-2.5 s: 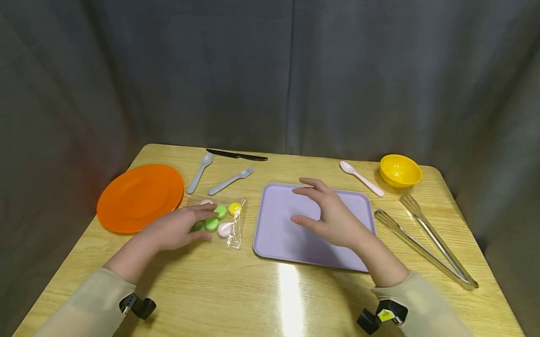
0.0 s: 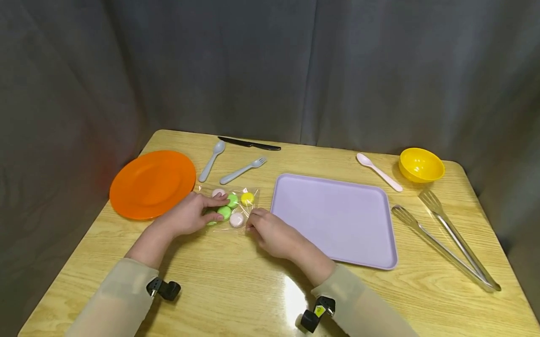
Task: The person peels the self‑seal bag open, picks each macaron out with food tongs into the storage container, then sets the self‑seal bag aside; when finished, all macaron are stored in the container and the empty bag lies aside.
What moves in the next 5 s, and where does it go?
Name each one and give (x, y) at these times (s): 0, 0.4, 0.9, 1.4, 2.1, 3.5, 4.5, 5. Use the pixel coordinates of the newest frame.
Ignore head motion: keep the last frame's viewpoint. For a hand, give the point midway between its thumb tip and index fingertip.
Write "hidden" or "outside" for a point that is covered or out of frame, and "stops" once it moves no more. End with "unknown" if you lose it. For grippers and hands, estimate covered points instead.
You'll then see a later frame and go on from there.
right hand: (251, 228) (257, 221) (247, 223) (263, 217) (268, 206) (260, 195) (261, 215) (253, 212)

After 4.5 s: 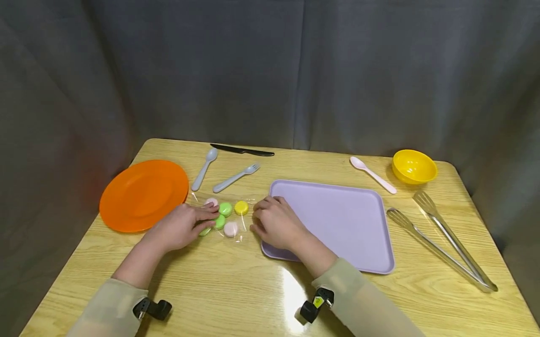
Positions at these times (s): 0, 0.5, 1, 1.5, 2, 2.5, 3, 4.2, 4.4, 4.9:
left hand: (222, 217) (216, 211) (211, 215) stops
right hand: (255, 222) (248, 219) (248, 218) (246, 220) (249, 218) (273, 212) (325, 211) (438, 234) (436, 239) (433, 235)

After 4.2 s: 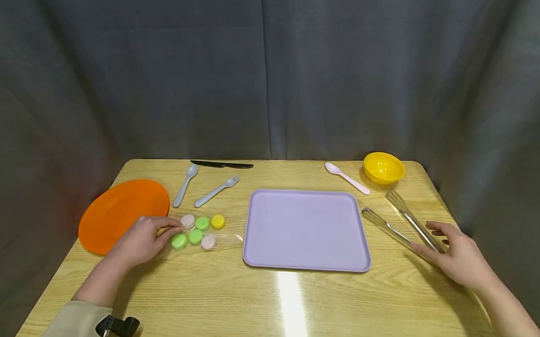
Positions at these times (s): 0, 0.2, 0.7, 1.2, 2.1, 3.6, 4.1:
metal food tongs: (414, 236) (414, 235) (410, 230) (386, 213) (312, 222) (256, 222) (256, 222)
right hand: (410, 229) (409, 234) (407, 230) (382, 220) (316, 227) (262, 223) (263, 225)

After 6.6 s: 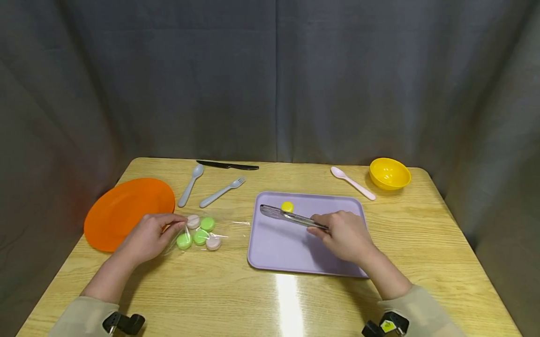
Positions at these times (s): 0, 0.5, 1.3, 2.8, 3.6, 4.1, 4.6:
metal food tongs: (305, 221) (271, 229) (251, 235) (319, 213) (345, 218) (332, 215) (289, 224)
pink macaron: (213, 242) (213, 242) (213, 241) (278, 205) (309, 207) stops
right hand: (308, 227) (278, 232) (262, 238) (325, 222) (348, 222) (335, 223) (297, 230)

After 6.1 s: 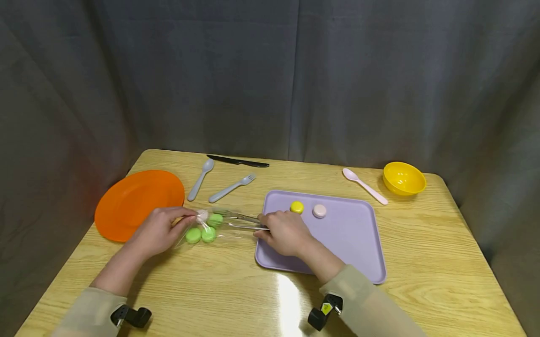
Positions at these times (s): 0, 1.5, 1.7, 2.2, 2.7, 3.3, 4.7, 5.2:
metal food tongs: (251, 224) (333, 218) (356, 219) (378, 226) (368, 222) (322, 225) (247, 226) (244, 233)
green macaron: (215, 220) (295, 206) (318, 204) (343, 211) stops
right hand: (262, 229) (340, 230) (358, 227) (378, 235) (369, 227) (326, 230) (261, 232) (258, 237)

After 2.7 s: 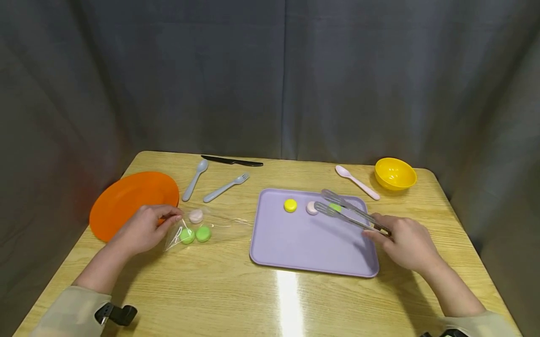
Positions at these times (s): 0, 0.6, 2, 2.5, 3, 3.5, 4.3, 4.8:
metal food tongs: (359, 217) (314, 221) (241, 224) (238, 231) (256, 225) (291, 222) (325, 229) (327, 226)
green macaron: (203, 234) (203, 234) (203, 234) (202, 235) (219, 227) (252, 219) (286, 223) (288, 225)
right hand: (361, 222) (319, 226) (254, 230) (251, 235) (267, 229) (296, 225) (331, 237) (329, 232)

